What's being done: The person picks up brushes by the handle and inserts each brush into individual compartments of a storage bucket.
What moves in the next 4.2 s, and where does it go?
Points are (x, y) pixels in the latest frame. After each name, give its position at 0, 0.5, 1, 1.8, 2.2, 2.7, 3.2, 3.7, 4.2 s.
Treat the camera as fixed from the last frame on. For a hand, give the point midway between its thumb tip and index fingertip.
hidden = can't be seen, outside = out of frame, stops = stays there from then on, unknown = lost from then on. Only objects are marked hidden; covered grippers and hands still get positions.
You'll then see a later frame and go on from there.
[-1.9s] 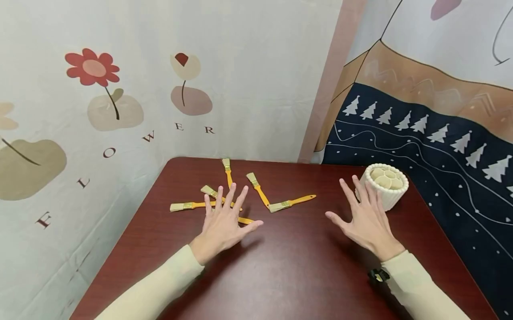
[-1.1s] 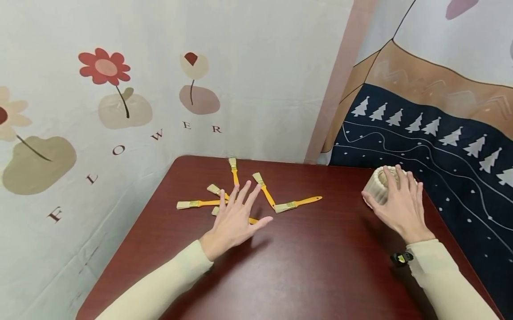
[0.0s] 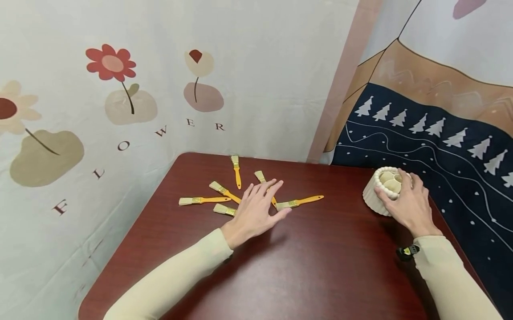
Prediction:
white ribbed storage bucket: (385, 189) (378, 193) (368, 195) (350, 201) (345, 204) (343, 211) (338, 216) (333, 217) (328, 216)
left hand: (280, 196) (292, 193) (313, 195) (335, 197) (334, 201) (327, 209) (318, 214) (312, 216) (297, 202)
right hand: (384, 179) (377, 182) (366, 186) (347, 193) (342, 198) (335, 205) (331, 210) stops

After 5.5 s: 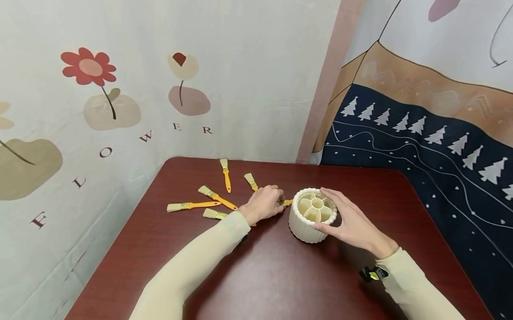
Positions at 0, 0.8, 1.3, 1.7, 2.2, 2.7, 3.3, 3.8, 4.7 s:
yellow-handled brush: (286, 203) (274, 186) (269, 180) (272, 179) (274, 177) (278, 183) (289, 189) (293, 192) (296, 196)
left hand: (277, 204) (263, 187) (259, 180) (260, 179) (260, 178) (265, 179) (278, 179) (285, 184) (287, 191)

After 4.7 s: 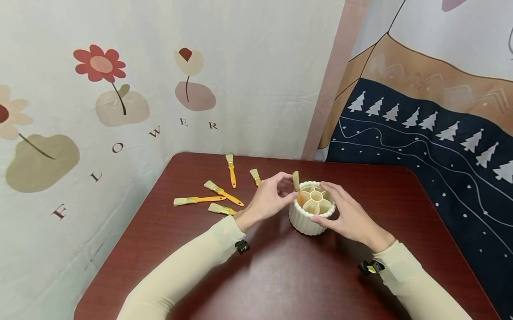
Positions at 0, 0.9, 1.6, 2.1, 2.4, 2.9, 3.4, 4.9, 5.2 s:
yellow-handled brush: (229, 212) (229, 212) (234, 214) (233, 212) (234, 214) (232, 208) (232, 202) (264, 197) (264, 194)
left hand: (290, 187) (247, 197) (225, 212) (223, 213) (223, 213) (224, 207) (227, 199) (251, 193) (252, 190)
right hand: (309, 201) (309, 202) (309, 202) (309, 200) (308, 200) (310, 198) (316, 193) (314, 199) (314, 199)

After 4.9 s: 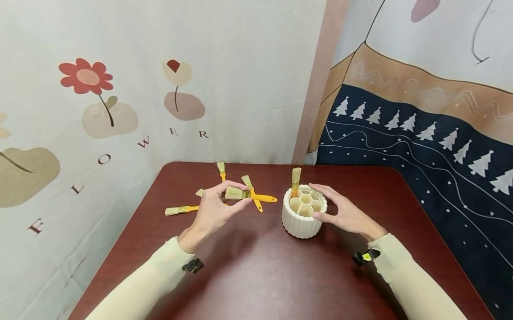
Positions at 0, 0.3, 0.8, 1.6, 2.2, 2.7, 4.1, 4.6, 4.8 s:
yellow-handled brush: (252, 196) (252, 193) (257, 188) (272, 190) (280, 191) (285, 193) stops
left hand: (242, 196) (242, 194) (247, 190) (265, 189) (274, 189) (282, 191) (267, 196) (229, 198) (214, 200)

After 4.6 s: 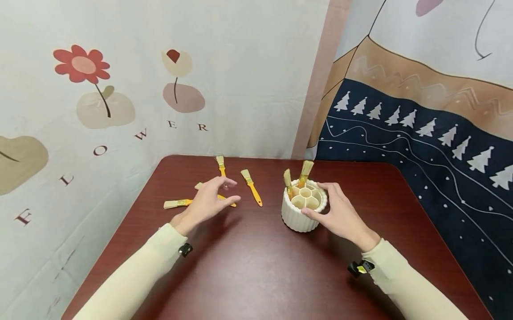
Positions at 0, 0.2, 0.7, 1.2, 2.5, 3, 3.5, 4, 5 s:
yellow-handled brush: (188, 203) (188, 203) (188, 203) (190, 199) (203, 192) (214, 188) (223, 185) (239, 183) (267, 183)
left hand: (229, 193) (214, 194) (191, 200) (182, 202) (191, 196) (203, 192) (213, 188) (227, 185) (257, 184)

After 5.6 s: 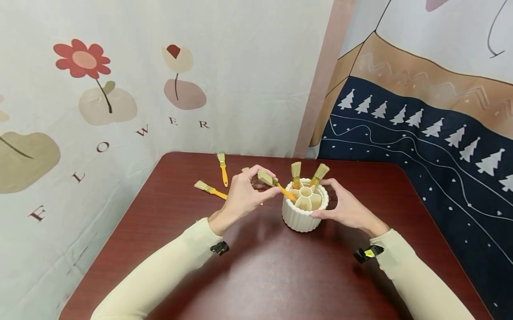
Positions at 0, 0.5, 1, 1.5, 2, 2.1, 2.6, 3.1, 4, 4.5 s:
yellow-handled brush: (279, 187) (287, 187) stops
left hand: (270, 185) (281, 186) (285, 190) (283, 192) (279, 193) (277, 192) (259, 191) (236, 191) (209, 190) (207, 190)

